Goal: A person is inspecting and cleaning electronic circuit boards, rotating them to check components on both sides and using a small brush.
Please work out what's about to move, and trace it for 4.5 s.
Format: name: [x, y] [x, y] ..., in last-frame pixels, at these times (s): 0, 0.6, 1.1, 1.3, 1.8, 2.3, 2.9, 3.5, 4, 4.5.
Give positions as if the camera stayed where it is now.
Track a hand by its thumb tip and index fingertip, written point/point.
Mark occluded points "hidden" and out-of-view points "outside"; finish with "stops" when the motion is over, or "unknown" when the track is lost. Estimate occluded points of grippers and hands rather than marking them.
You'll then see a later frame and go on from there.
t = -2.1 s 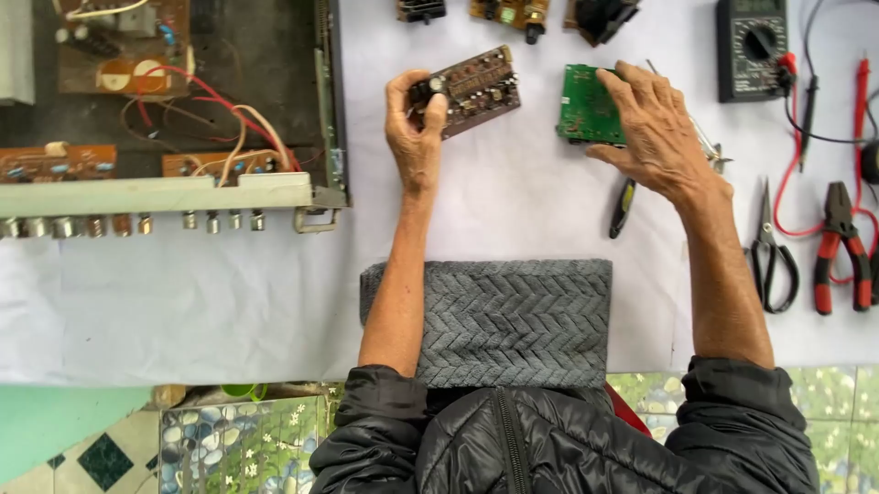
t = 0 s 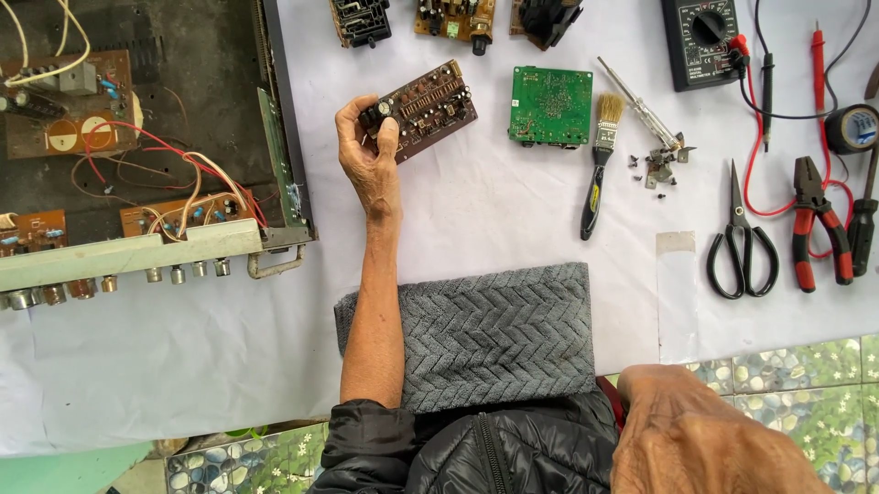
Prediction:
green square circuit board: [551, 107] [551, 107] [551, 107] [551, 107] [551, 107] [538, 108] [541, 84] [538, 99] [534, 103] [529, 102]
right hand: [691, 295]/[629, 344] [691, 276]/[635, 323] unknown

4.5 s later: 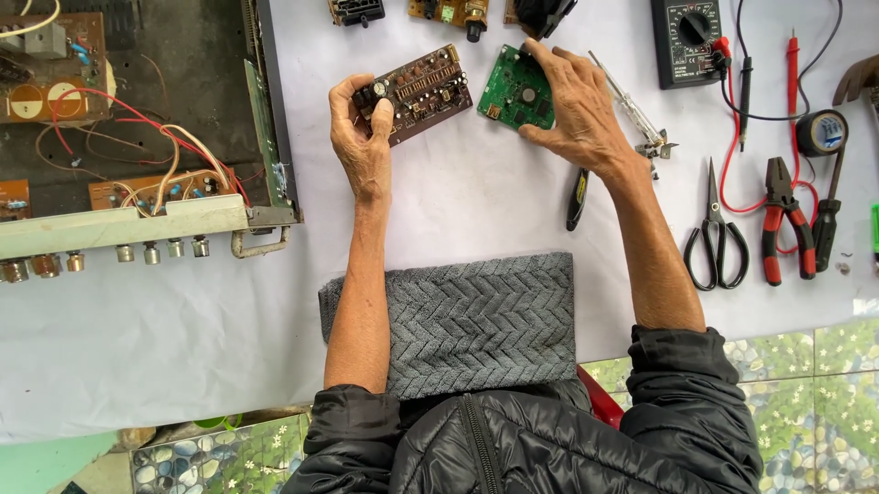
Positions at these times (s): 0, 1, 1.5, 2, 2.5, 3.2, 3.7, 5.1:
brown rectangular circuit board: [413, 96] [428, 102] [433, 106] stops
left hand: [384, 103]/[370, 83] [391, 110]/[381, 82] [402, 108]/[378, 74] [402, 107]/[388, 78] stops
right hand: [525, 131]/[530, 43] [492, 106]/[484, 85] [497, 112]/[495, 90] [500, 112]/[496, 90] [498, 113]/[493, 92] [497, 115]/[494, 93] [497, 115]/[494, 93] [498, 108]/[494, 104]

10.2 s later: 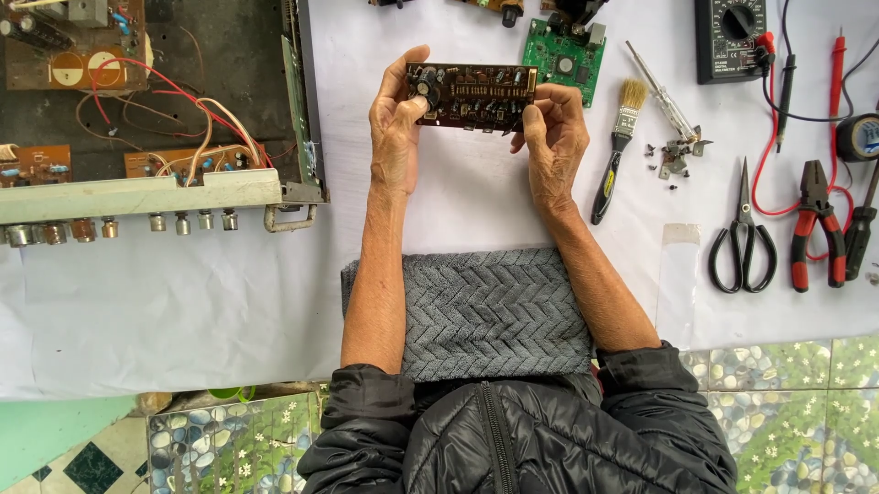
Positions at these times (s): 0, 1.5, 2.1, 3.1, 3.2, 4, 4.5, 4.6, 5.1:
right hand: [531, 106]/[533, 98] [529, 107]/[530, 98] [528, 102]/[532, 80] stops

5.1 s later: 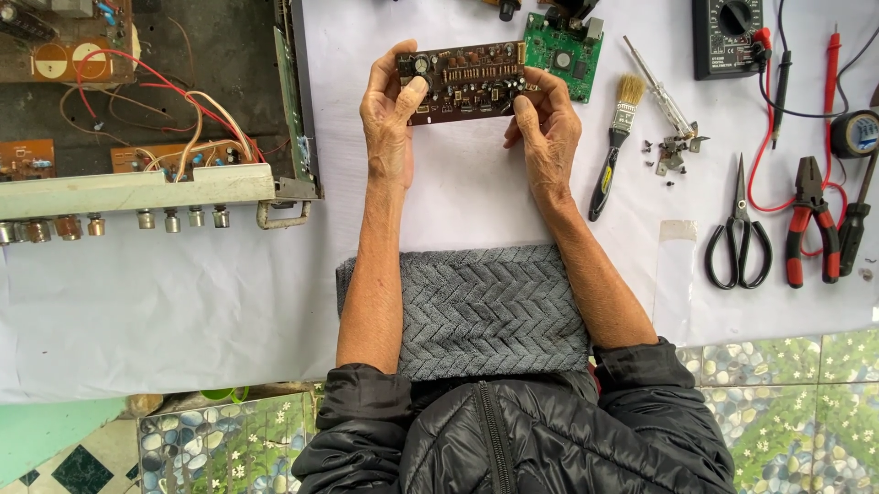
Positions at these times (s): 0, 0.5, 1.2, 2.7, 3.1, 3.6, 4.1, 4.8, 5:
brown rectangular circuit board: [461, 82] [461, 83] [462, 83] [471, 93] [472, 88] [472, 93] [479, 78] [499, 85] [498, 88]
left hand: [423, 84]/[412, 47] [423, 83]/[412, 48] [424, 84]/[412, 45] [425, 97]/[422, 47] [363, 74]/[376, 35] [350, 72]/[368, 46] [358, 70]/[374, 48] [420, 76]/[429, 54] [422, 78]/[419, 45]
right hand: [520, 98]/[524, 73] [520, 98]/[524, 74] [520, 98]/[525, 72] [517, 100]/[513, 93] [514, 85]/[505, 75] [483, 91]/[474, 92] [491, 84]/[482, 83] [549, 92]/[546, 77] [549, 91]/[545, 77]

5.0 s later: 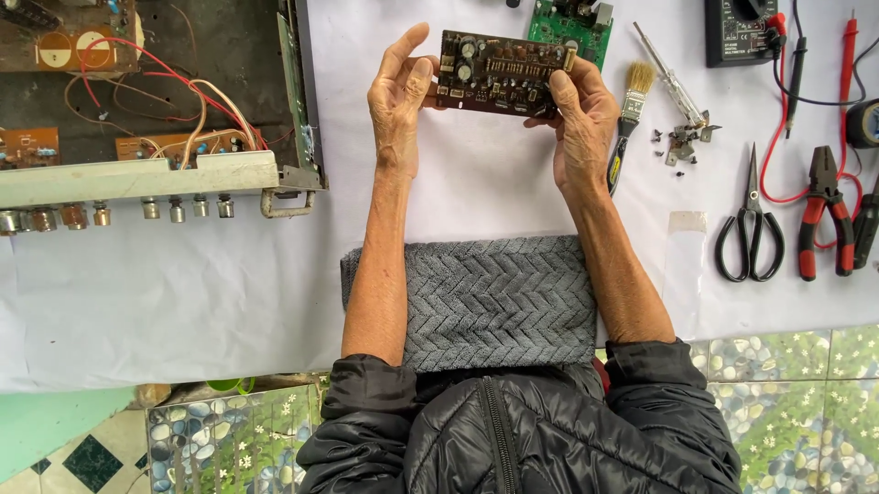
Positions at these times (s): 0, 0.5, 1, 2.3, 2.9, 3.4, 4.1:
brown rectangular circuit board: [504, 74] [501, 78] [479, 67] [454, 37] [456, 47] [463, 52] [476, 72]
left hand: [427, 64]/[423, 31] [433, 66]/[439, 42] [416, 64]/[426, 42] [383, 58]/[390, 32] [389, 56]/[392, 33] [400, 57]/[408, 34] [422, 61]/[430, 40]
right hand: [556, 76]/[553, 62] [556, 72]/[548, 55] [546, 78]/[544, 42] [593, 98]/[608, 80] [587, 88]/[591, 67] [573, 87]/[583, 75] [548, 93]/[544, 74]

